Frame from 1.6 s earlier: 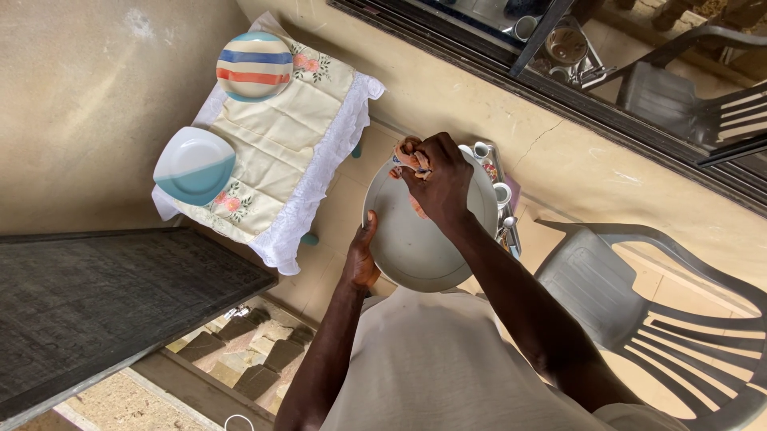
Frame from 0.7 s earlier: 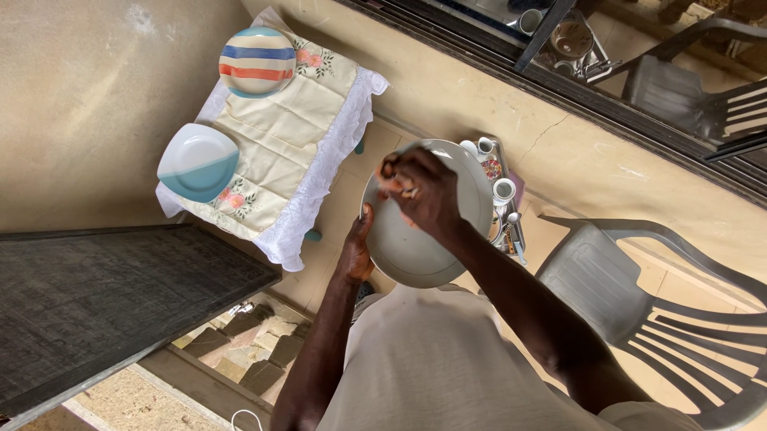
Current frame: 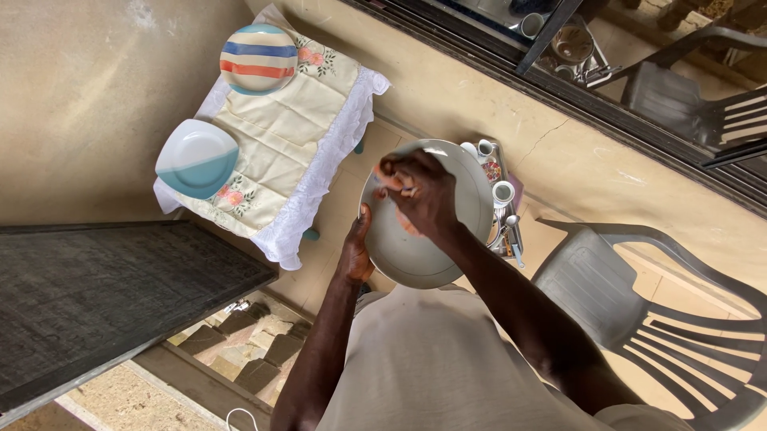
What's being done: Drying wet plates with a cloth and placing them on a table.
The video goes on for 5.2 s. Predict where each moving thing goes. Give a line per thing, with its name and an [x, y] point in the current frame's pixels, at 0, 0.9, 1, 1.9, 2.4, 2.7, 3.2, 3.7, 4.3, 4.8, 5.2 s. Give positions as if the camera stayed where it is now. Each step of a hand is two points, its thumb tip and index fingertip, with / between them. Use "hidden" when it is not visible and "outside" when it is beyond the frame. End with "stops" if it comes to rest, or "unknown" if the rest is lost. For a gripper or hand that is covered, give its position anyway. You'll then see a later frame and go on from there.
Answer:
large grey plate: [427, 214] [407, 215] [416, 222] [453, 217] [447, 203] [424, 209] [359, 218] [345, 219] [351, 206] [362, 200] [368, 208]
orange and blue patterned cloth: [401, 192] [460, 208] [449, 208] [452, 215] [459, 184] [427, 206] [355, 214] [328, 213] [336, 188] [343, 202] [341, 186]
left hand: [360, 208]/[380, 197] [342, 230]/[367, 212] [355, 234]/[373, 215] [392, 228]/[410, 207] [389, 213]/[400, 198] [364, 221]/[381, 200] [295, 225]/[325, 206] [281, 218]/[311, 205] [288, 215]/[310, 200] [297, 215]/[314, 198] [303, 218]/[318, 203]
right hand: [386, 185]/[393, 162] [459, 178]/[459, 164] [445, 193]/[442, 176] [417, 237]/[410, 213] [427, 185]/[426, 168] [400, 217]/[386, 200] [332, 226]/[316, 213] [304, 226]/[290, 205] [318, 198]/[303, 179] [321, 214]/[307, 204] [321, 189]/[308, 171]

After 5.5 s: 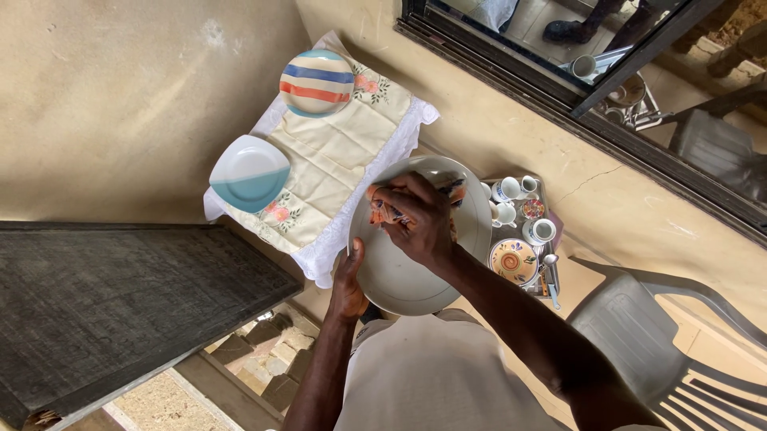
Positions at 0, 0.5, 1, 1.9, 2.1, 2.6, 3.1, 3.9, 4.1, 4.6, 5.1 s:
large grey plate: [421, 235] [415, 231] [412, 236] [409, 224] [396, 224] [404, 234] [401, 238] [398, 235] [404, 235] [401, 225] [397, 224]
orange and blue patterned cloth: [404, 207] [397, 206] [388, 228] [397, 214] [388, 249] [385, 212] [409, 190] [395, 195] [382, 203] [372, 218] [377, 228]
left hand: [355, 242]/[366, 224] [351, 246]/[363, 222] [352, 246]/[364, 226] [339, 236]/[361, 216] [326, 239]/[351, 220] [341, 243]/[361, 226] [338, 259]/[353, 224] [353, 254]/[357, 226] [356, 251]/[361, 223] [334, 236]/[355, 210] [327, 238]/[356, 219]
right hand: [387, 211]/[380, 186] [378, 204]/[374, 179] [360, 232]/[354, 212] [376, 211]/[372, 190] [360, 262]/[350, 243] [357, 209]/[352, 195] [383, 167]/[385, 148] [365, 186]/[361, 162] [357, 195]/[354, 163] [360, 211]/[349, 183] [360, 208]/[353, 190]

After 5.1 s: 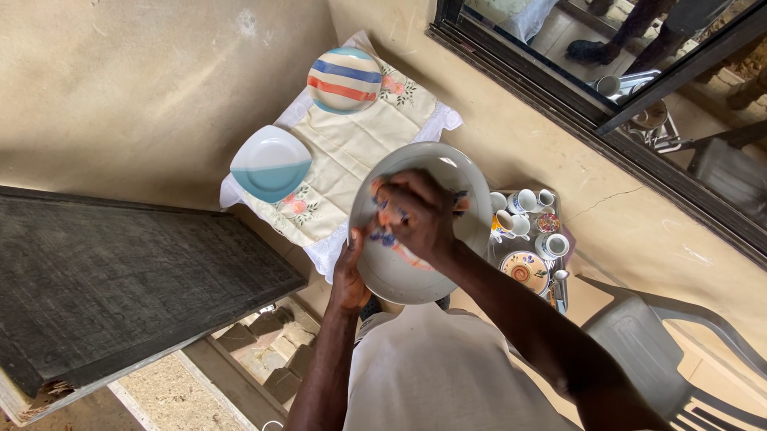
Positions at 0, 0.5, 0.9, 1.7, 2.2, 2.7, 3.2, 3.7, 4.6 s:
large grey plate: [421, 221] [409, 217] [407, 215] [409, 221] [414, 223] [400, 217] [411, 227] [419, 238] [419, 222]
orange and blue patterned cloth: [404, 224] [405, 229] [390, 254] [388, 250] [408, 215] [391, 257] [414, 195] [403, 214] [397, 202]
left hand: [351, 229]/[378, 214] [342, 233]/[365, 216] [337, 230]/[364, 214] [341, 234]/[364, 222] [350, 232]/[369, 218] [333, 226]/[360, 215] [351, 237]/[366, 221] [368, 226]/[385, 217] [367, 222]/[375, 204]
right hand: [388, 203]/[384, 183] [395, 218]/[388, 195] [373, 250]/[363, 235] [372, 251]/[360, 231] [401, 196]/[394, 175] [373, 259]/[360, 244] [399, 167]/[411, 136] [398, 222]/[367, 193] [384, 188]/[378, 168]

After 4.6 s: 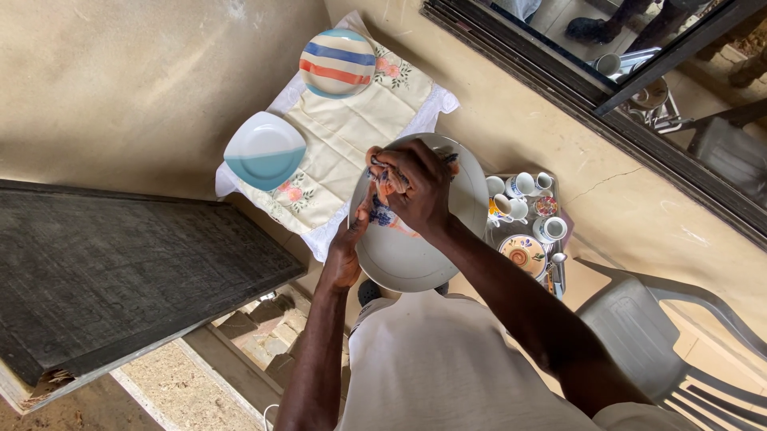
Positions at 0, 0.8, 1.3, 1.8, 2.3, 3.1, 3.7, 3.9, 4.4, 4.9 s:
large grey plate: [418, 213] [416, 205] [417, 207] [431, 207] [445, 203] [464, 214] [420, 215] [411, 215] [385, 203] [387, 203]
orange and blue patterned cloth: [395, 193] [391, 214] [399, 199] [412, 193] [429, 214] [456, 207] [425, 226] [403, 222] [392, 242] [369, 237]
left hand: [364, 213]/[373, 195] [348, 209]/[370, 193] [353, 211]/[374, 195] [365, 209]/[386, 192] [377, 214]/[389, 215] [405, 226]/[414, 207] [358, 233]/[374, 217] [347, 229]/[364, 213] [319, 222]/[339, 206] [324, 223]/[344, 206]
right hand: [382, 178]/[375, 158] [374, 201]/[364, 183] [387, 179]/[384, 162] [405, 176]/[400, 156] [409, 202]/[403, 182] [437, 184]/[442, 165] [422, 217]/[410, 196] [395, 204]/[384, 180] [373, 233]/[363, 215] [355, 223]/[337, 201]

